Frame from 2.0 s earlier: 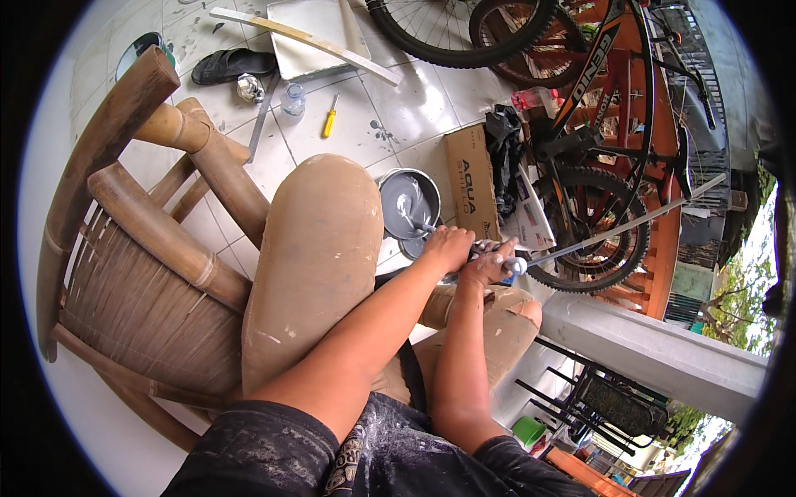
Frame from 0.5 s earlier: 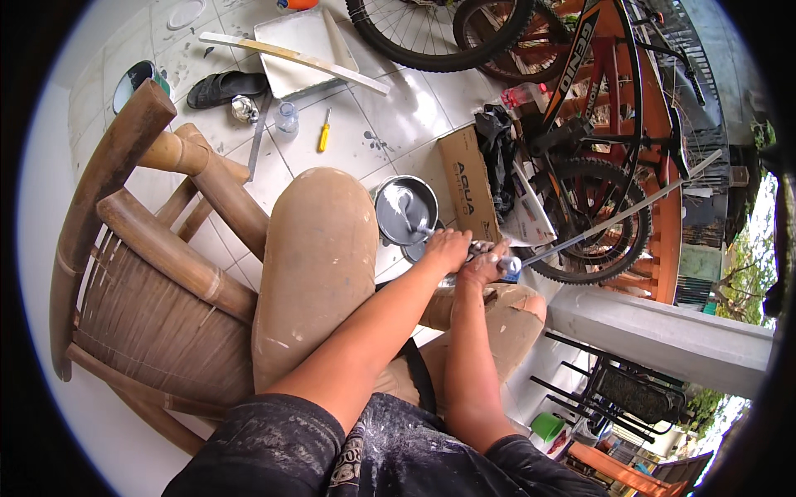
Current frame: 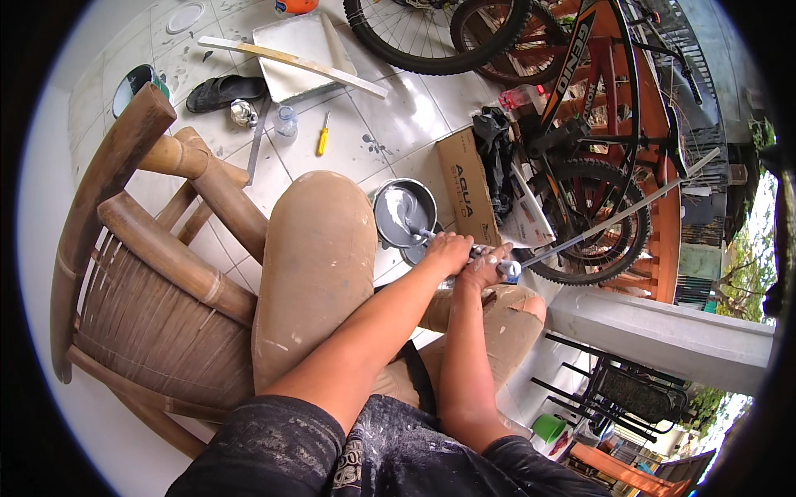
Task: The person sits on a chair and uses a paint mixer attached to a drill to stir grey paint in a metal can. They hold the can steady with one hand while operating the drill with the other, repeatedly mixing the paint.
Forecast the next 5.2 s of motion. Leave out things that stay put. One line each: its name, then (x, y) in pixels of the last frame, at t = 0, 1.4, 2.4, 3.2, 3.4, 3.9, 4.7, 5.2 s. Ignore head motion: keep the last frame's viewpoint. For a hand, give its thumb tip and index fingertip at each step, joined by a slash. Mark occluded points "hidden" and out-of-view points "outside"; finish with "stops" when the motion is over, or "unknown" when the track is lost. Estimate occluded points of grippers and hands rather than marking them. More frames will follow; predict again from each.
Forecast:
long paint-covered mixing rod: (473, 251) (467, 251) (471, 248) (476, 242) (469, 243) (473, 237) (457, 238) (436, 186)
left hand: (469, 250)/(468, 244) (474, 261)/(476, 248) (485, 261)/(488, 248) (494, 259)/(496, 249) (481, 252)/(481, 243) (476, 246)/(475, 240) (440, 245)/(441, 215) (475, 124)/(460, 112)
right hand: (510, 242)/(502, 241) (516, 253)/(505, 260) (526, 253)/(511, 259) (542, 256)/(526, 263) (519, 246)/(504, 253) (515, 236)/(499, 247) (464, 219)/(454, 234) (424, 162)/(424, 174)

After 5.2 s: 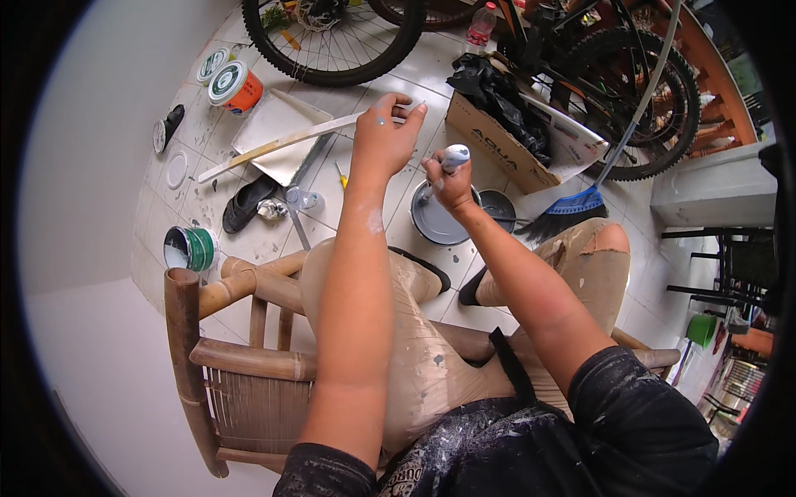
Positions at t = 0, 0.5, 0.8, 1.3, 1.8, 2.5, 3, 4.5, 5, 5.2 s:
long paint-covered mixing rod: (449, 174) (490, 192) (448, 181) (476, 182) (462, 179) (463, 181) (488, 185) (455, 170) (443, 199) (447, 168)
left hand: (424, 106)/(408, 102) (416, 80)/(409, 82) (412, 78)/(409, 80) (391, 71)/(391, 74) (390, 75)/(386, 80) (398, 81)/(388, 86) (407, 82)/(394, 86) (382, 61)/(391, 84) (389, 59)/(398, 84) (382, 60)/(391, 85)
right hand: (423, 162)/(431, 171) (481, 169)/(489, 184) (436, 168)/(447, 183) (468, 159)/(474, 172) (454, 159)/(462, 174) (456, 162)/(462, 178) (495, 153)/(495, 163) (446, 142)/(457, 169) (433, 172)/(440, 197) (437, 141)/(448, 166)

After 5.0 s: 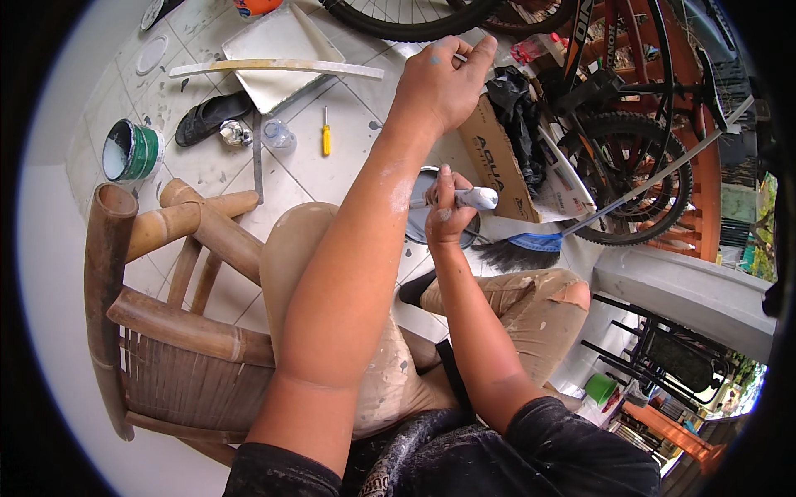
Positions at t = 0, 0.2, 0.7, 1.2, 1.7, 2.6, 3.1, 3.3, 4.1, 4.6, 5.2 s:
long paint-covered mixing rod: (445, 199) (459, 169) (452, 230) (489, 187) (432, 188) (431, 187) (483, 216) (460, 196) (482, 208) (475, 216) (483, 210)
left hand: (495, 43)/(472, 68) (484, 39)/(463, 65) (496, 44)/(473, 70) (484, 36)/(465, 65) (488, 38)/(467, 67) (486, 41)/(466, 72) (491, 40)/(471, 72) (487, 41)/(469, 70) (480, 33)/(465, 65) (481, 29)/(469, 58) (494, 37)/(473, 68)
right hand: (447, 168)/(442, 196) (462, 138)/(460, 168) (453, 201)/(454, 228) (496, 159)/(496, 183) (422, 172)/(431, 194) (417, 164)/(423, 184) (495, 185)/(492, 205) (469, 170)/(468, 194) (492, 177)/(490, 199) (483, 189)/(482, 211) (493, 176)/(490, 196)

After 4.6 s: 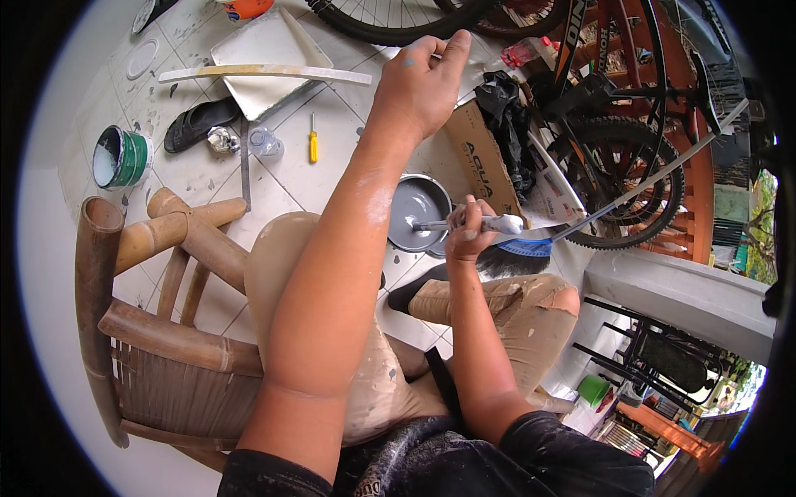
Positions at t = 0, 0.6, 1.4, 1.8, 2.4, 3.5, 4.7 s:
long paint-covered mixing rod: (463, 225) (471, 218) (448, 203) (474, 204) (472, 217) (476, 177) (480, 223)
left hand: (468, 35)/(456, 65) (482, 44)/(460, 76) (477, 45)/(457, 72) (475, 40)/(455, 75) (475, 38)/(455, 76) (466, 31)/(450, 71) (465, 33)/(452, 67)
right hand: (470, 197)/(470, 220) (481, 184)/(477, 204) (456, 174)/(457, 196) (479, 179)/(479, 198) (484, 196)/(484, 214) (483, 154)/(481, 175) (515, 201)/(505, 214)

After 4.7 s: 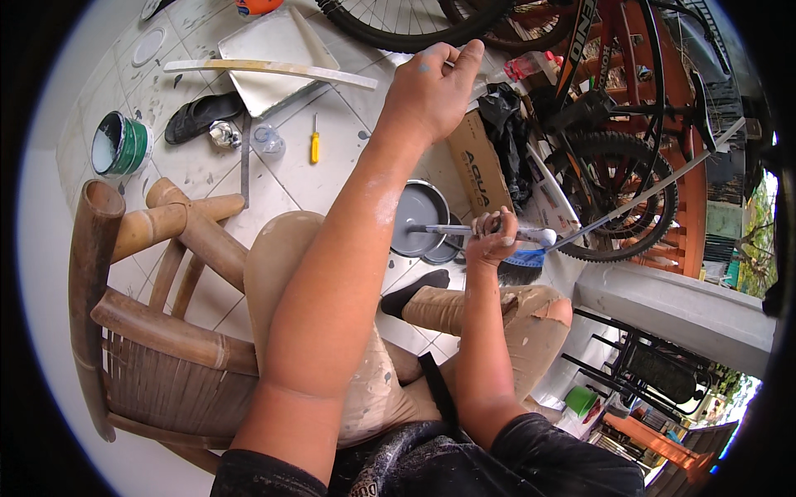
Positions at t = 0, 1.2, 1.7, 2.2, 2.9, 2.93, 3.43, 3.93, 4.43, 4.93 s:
long paint-covered mixing rod: (478, 231) (485, 229) (493, 232) (488, 230) (495, 229) (493, 229) (487, 229) (485, 230) (498, 227) (486, 234)
right hand: (513, 210)/(502, 223) (520, 210)/(511, 217) (532, 217)/(521, 226) (525, 211)/(515, 218) (529, 217)/(516, 228) (529, 216)/(517, 229) (529, 207)/(521, 218) (530, 209)/(521, 225) (533, 205)/(521, 223) (526, 206)/(517, 222)

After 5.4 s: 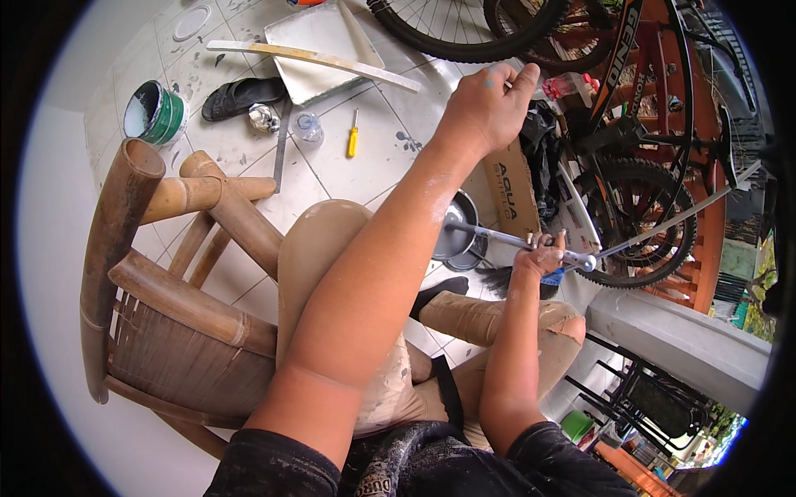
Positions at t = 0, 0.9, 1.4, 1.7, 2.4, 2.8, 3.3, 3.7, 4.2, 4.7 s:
long paint-covered mixing rod: (517, 242) (512, 236) (511, 243) (516, 241) (516, 241) (510, 245) (510, 244) (510, 257) (514, 243) (521, 236)
left hand: (534, 65)/(509, 96) (526, 57)/(509, 89) (530, 58)/(508, 93) (531, 61)/(508, 95) (528, 60)/(507, 91) (529, 62)/(512, 94) (527, 59)/(506, 90) stops
right hand: (559, 232)/(547, 243) (551, 223)/(538, 236) (555, 226)/(541, 239) (557, 224)/(543, 236) (558, 227)/(545, 240) (555, 228)/(541, 242) (553, 235)/(539, 245) (565, 252)/(552, 258) (561, 227)/(547, 240) (567, 227)/(548, 244)

